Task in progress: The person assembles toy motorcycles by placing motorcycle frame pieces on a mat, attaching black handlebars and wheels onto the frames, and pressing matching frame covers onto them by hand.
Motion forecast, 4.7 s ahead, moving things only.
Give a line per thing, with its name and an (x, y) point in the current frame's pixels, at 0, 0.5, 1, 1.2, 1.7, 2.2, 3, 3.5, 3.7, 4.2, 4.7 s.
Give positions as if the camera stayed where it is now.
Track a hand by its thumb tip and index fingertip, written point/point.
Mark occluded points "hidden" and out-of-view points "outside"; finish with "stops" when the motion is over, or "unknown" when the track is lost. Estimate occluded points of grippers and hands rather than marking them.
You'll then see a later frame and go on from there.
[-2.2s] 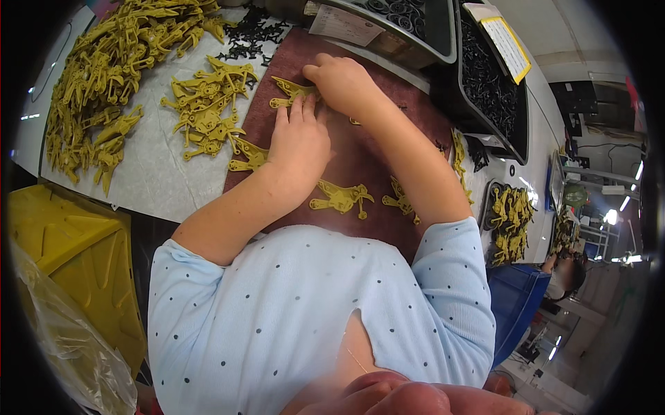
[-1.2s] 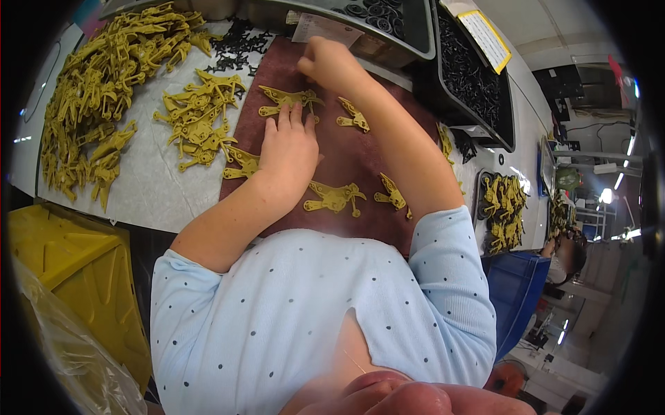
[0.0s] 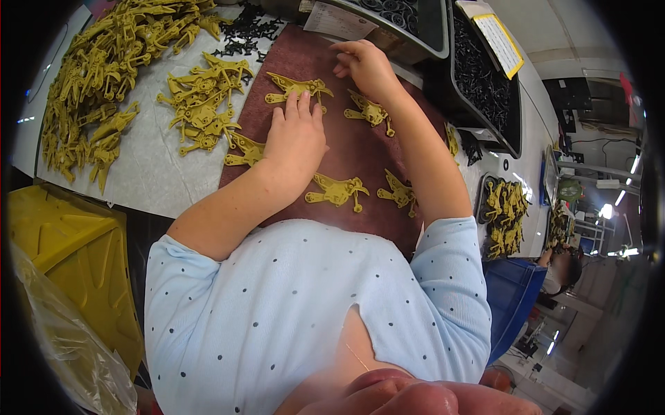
black toy handlebar: (328, 57) (314, 80) (311, 77) (310, 74) (310, 77) (313, 75) (310, 75) (308, 75) (310, 76) (318, 72) (318, 72)
left hand: (318, 145)/(313, 104) (318, 145)/(314, 105) (319, 145)/(314, 105) (319, 146)/(313, 104) (318, 145)/(313, 104) (318, 145)/(313, 104) (316, 143)/(312, 103) (317, 144)/(312, 103) (317, 142)/(312, 101) (308, 138)/(308, 98) (359, 187)/(381, 159)
right hand: (336, 58)/(331, 49) (323, 79)/(321, 75) (319, 77)/(320, 74) (317, 76)/(319, 73) (318, 79)/(321, 73) (323, 80)/(324, 74) (319, 73)/(315, 69) (315, 77)/(322, 69) (313, 81)/(321, 69) (464, 143)/(462, 138) (467, 149)/(469, 136)

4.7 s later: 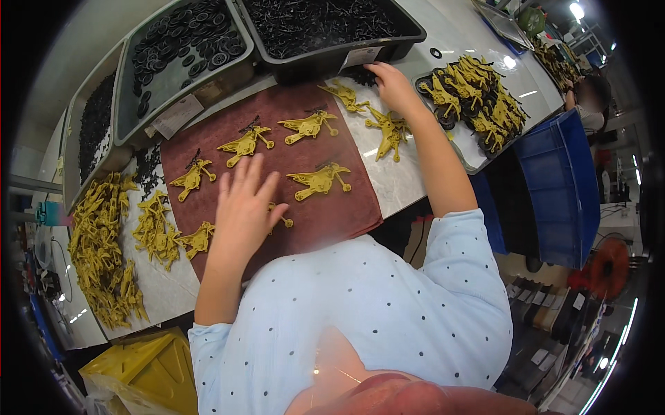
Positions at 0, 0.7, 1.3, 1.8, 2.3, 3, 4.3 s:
black toy handlebar: hidden hidden (347, 104) (265, 177) (261, 169) (273, 176) (273, 189)
black toy handlebar: hidden hidden (352, 100) (261, 184) (244, 180) (253, 223) hidden
left hand: (280, 207)/(273, 173) (252, 189)/(251, 171) (261, 228)/(259, 203) (269, 205)/(260, 179) (235, 191)/(254, 177) (259, 221)/(257, 219) (274, 225)/(274, 208)
right hand: (376, 78)/(365, 67) (386, 88)/(389, 83) (360, 88)/(353, 92) (270, 159)/(262, 166) (266, 157)/(256, 153) (277, 178)/(268, 172) (280, 184)/(273, 183)

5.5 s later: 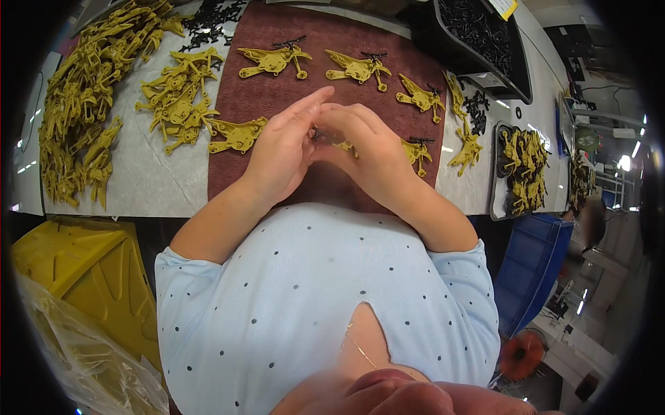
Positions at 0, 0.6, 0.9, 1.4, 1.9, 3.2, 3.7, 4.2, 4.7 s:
black toy handlebar: (320, 135) (287, 111) (279, 96) (264, 105) (261, 115) stops
left hand: (313, 101)/(329, 91) (236, 121)/(236, 102) (253, 154)/(251, 137) (261, 157)/(259, 137) (260, 154)/(260, 137) (255, 150)/(256, 138) (255, 134)/(260, 124) (304, 114)/(312, 104) (396, 154)/(419, 142)
right hand: (320, 151)/(318, 121) (308, 119)/(284, 111) (294, 98)/(281, 88) (279, 106)/(271, 96) (275, 114)/(268, 109) outside/(513, 413) (524, 382)/(535, 366) (541, 319)/(549, 316) (432, 176)/(446, 136)

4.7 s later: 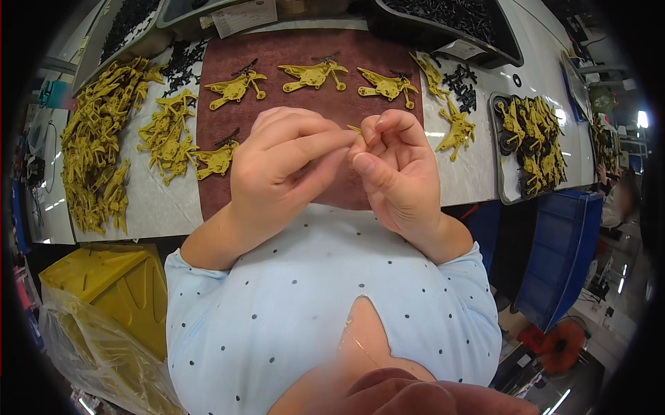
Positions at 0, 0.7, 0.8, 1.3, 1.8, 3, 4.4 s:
left hand: (330, 152)/(344, 134) (321, 156)/(327, 139) (321, 154)/(327, 137) (319, 144)/(319, 136) (247, 92)/(244, 85) outside (469, 29)/(476, 29)
right hand: (364, 166)/(378, 120) (344, 159)/(362, 117) (340, 157)/(359, 120) (345, 152)/(356, 118) (455, 145)/(465, 138) (406, 183)/(411, 182) (414, 163)/(409, 171)

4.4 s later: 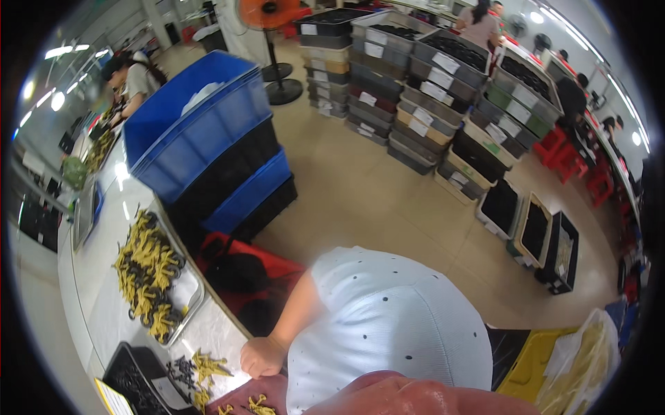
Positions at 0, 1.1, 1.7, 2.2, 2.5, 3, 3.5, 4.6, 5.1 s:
left hand: (139, 352)/(133, 344) outside outside outside outside outside outside outside outside
right hand: (254, 376)/(262, 372) (272, 360)/(269, 365) (266, 347)/(267, 355) (263, 347)/(265, 354) (263, 346)/(264, 355) (262, 348)/(263, 357) outside (226, 389)/(222, 387) (230, 393)/(225, 390)

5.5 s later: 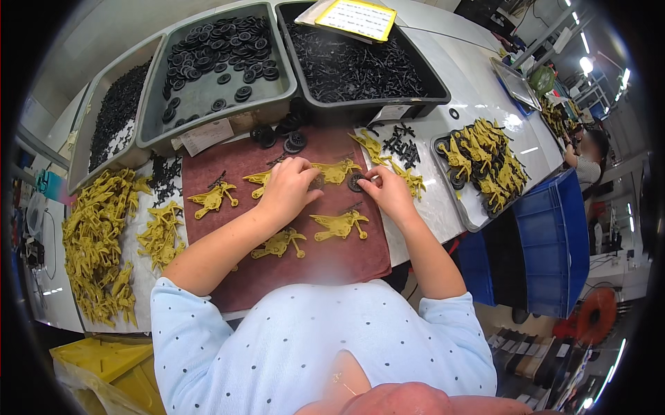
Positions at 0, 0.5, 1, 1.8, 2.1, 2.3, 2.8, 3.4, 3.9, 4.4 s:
black toy wheel: hidden hidden hidden (295, 143) (314, 135) (327, 131) (302, 175) stops
left hand: (317, 194)/(318, 173) (318, 194)/(317, 173) (318, 197)/(318, 175) (284, 149)/(285, 138) (297, 153)/(288, 137) (299, 151)/(293, 140) (261, 185)/(252, 169) (262, 196)/(253, 184) (262, 197)/(253, 177) (254, 164)/(251, 150)
right hand: (360, 183)/(370, 178) (360, 182)/(370, 178) (361, 184)/(370, 179) (308, 147)/(303, 138) (311, 138)/(308, 134) (326, 137)/(323, 130) (308, 186)/(308, 185) (312, 191)/(304, 183) (306, 184)/(300, 181) (277, 139)/(280, 131)

